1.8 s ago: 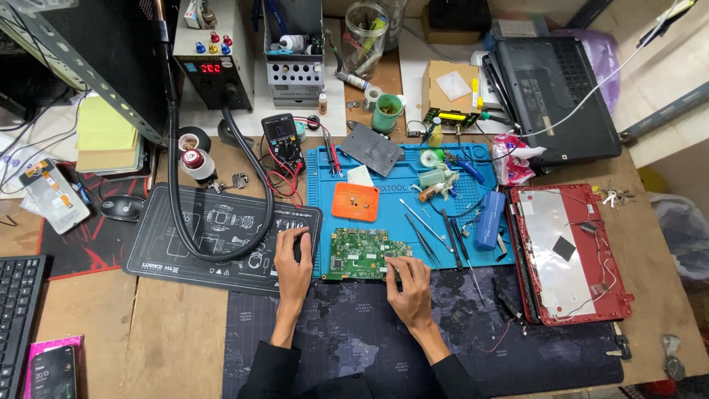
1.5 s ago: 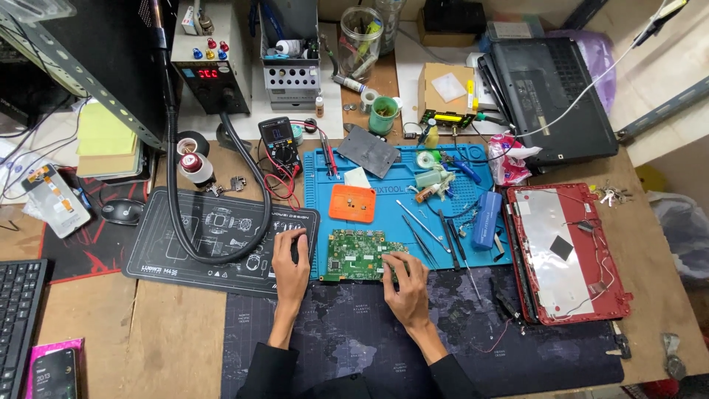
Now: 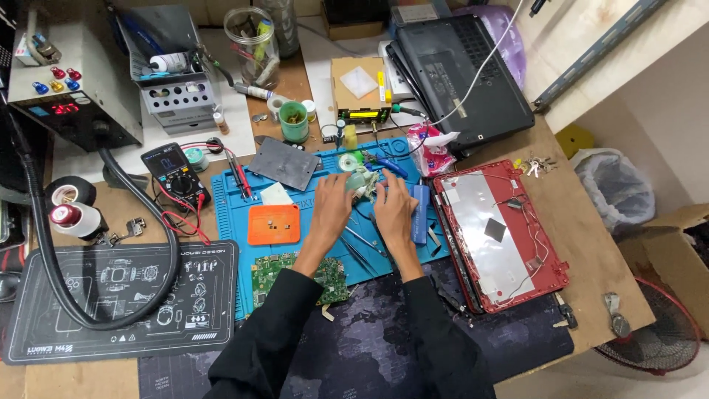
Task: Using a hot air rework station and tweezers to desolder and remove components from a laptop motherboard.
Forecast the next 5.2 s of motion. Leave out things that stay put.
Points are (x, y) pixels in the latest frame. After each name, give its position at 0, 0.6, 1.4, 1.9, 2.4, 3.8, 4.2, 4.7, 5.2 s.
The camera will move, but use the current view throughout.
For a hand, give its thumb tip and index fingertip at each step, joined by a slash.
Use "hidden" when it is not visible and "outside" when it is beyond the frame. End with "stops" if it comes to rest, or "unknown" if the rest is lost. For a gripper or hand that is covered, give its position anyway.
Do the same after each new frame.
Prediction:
small green squeeze bottle with needle tip: (351, 182) (341, 181) (306, 232) (328, 222) (367, 211) (348, 210) (334, 218) (237, 260) (199, 268)
crumpled stained greenish rag: (368, 183) (365, 179) (363, 224) (367, 211) (368, 205) stops
pink plastic tissue pack: (430, 150) (430, 150) (430, 150) (430, 150) (430, 150) (412, 187) stops
large white tissue sheet: (443, 140) (443, 140) (443, 140) (443, 140) (438, 141) (436, 159) (408, 190) (343, 230) (276, 269)
left hand: (350, 188)/(349, 173) (339, 187)/(338, 177) (308, 241)/(308, 222) (329, 233)/(329, 214) (365, 220)/(365, 203) (348, 219)/(347, 201) (336, 229)/(334, 210) (248, 269)/(233, 255) (211, 276)/(195, 268)
right hand: (380, 185)/(383, 173) (380, 177)/(382, 178) (369, 230)/(365, 221) (383, 209)/(376, 197) (448, 166)/(437, 157) (450, 189)/(477, 164) (444, 209)/(443, 187) (356, 241)/(357, 237) (298, 262)/(300, 257)

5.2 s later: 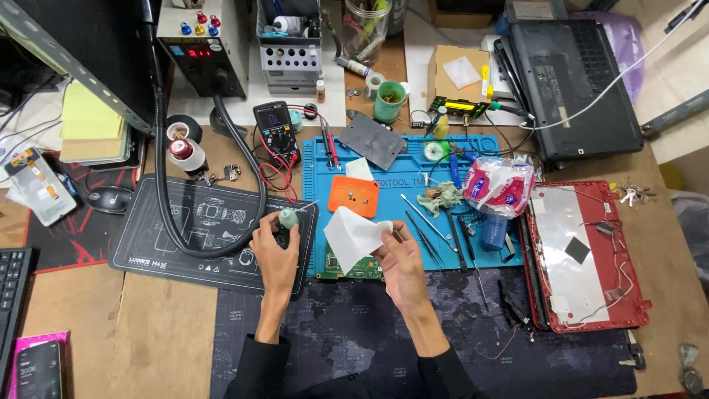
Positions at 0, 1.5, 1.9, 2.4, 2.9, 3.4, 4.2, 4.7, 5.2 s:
large white tissue sheet: (352, 236) (348, 253) (351, 257) (352, 257) (350, 256) (354, 255) (347, 246) (355, 256) (354, 265)
left hand: (295, 228)/(282, 217) (346, 258)/(350, 246) (344, 258)/(352, 245) (340, 257)/(348, 242) (341, 253)/(349, 238) (348, 250)/(350, 235) (352, 250)/(345, 237) (339, 251)/(341, 252) (342, 262)/(335, 264)
right hand: (386, 233)/(385, 229) (355, 260)/(363, 234) (356, 254)/(350, 238) (353, 254)/(352, 243) (354, 251)/(351, 244) (359, 249)/(359, 247) (367, 237)/(365, 237) (378, 245)/(369, 246) (369, 259)/(367, 259)

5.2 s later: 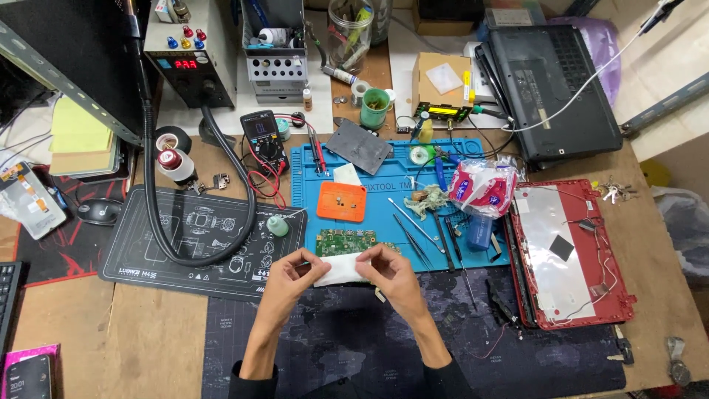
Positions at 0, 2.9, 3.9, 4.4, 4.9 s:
large white tissue sheet: (341, 269) (387, 369) (348, 330) stops
small folded white tissue pad: (346, 175) (346, 175) (348, 158) (346, 191) (337, 224)
left hand: (330, 267)/(324, 269) (386, 371)/(384, 368) (346, 324)/(344, 323) (347, 322)/(345, 327) (334, 282)/(326, 260)
right hand: (355, 263)/(354, 263) (367, 182)/(364, 179) (358, 151)/(358, 155) (358, 186)/(359, 188) (349, 225)/(354, 211)

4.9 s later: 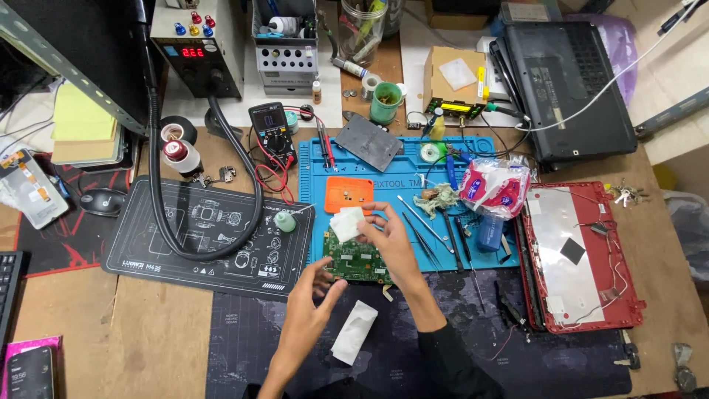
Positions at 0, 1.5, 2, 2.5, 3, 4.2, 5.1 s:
small green squeeze bottle with needle tip: (286, 222) (263, 212) (275, 239) (307, 244) (316, 244) (314, 255) (278, 222)
small folded white tissue pad: (347, 224) (348, 238) (340, 244) (347, 241) (349, 242) (337, 236) (335, 243)
left hand: (341, 282)/(333, 259) (265, 223)/(255, 217) (272, 254)/(273, 240) (298, 249)/(303, 238) (315, 247)/(313, 235) (321, 265)/(315, 247) (288, 229)/(276, 215)
right hand: (358, 224)/(362, 209) (348, 244)/(347, 237) (341, 249)/(340, 239) (357, 243)/(343, 244) (360, 243)/(351, 242) (348, 238)/(335, 238) (316, 273)/(336, 236)

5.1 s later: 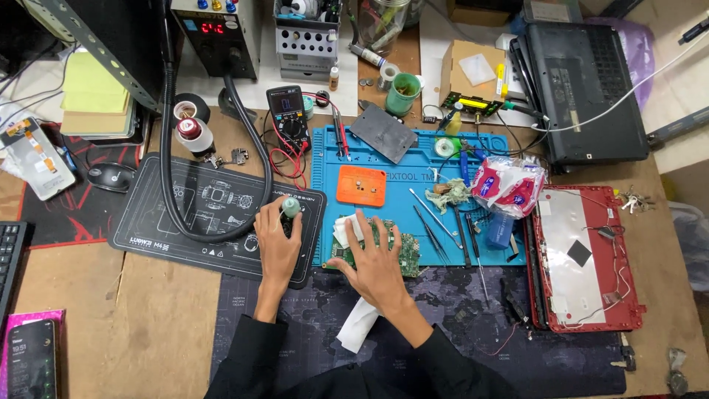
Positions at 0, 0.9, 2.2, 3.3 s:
small green squeeze bottle with needle tip: (290, 207) (292, 205) (292, 207) (313, 216)
left hand: (299, 215)/(289, 200) (300, 213)/(289, 200) (300, 214)/(289, 201) (314, 225)/(312, 204)
right hand: (327, 260)/(347, 224) (333, 254)/(348, 223) (332, 251)/(349, 225) (373, 247)/(378, 225)

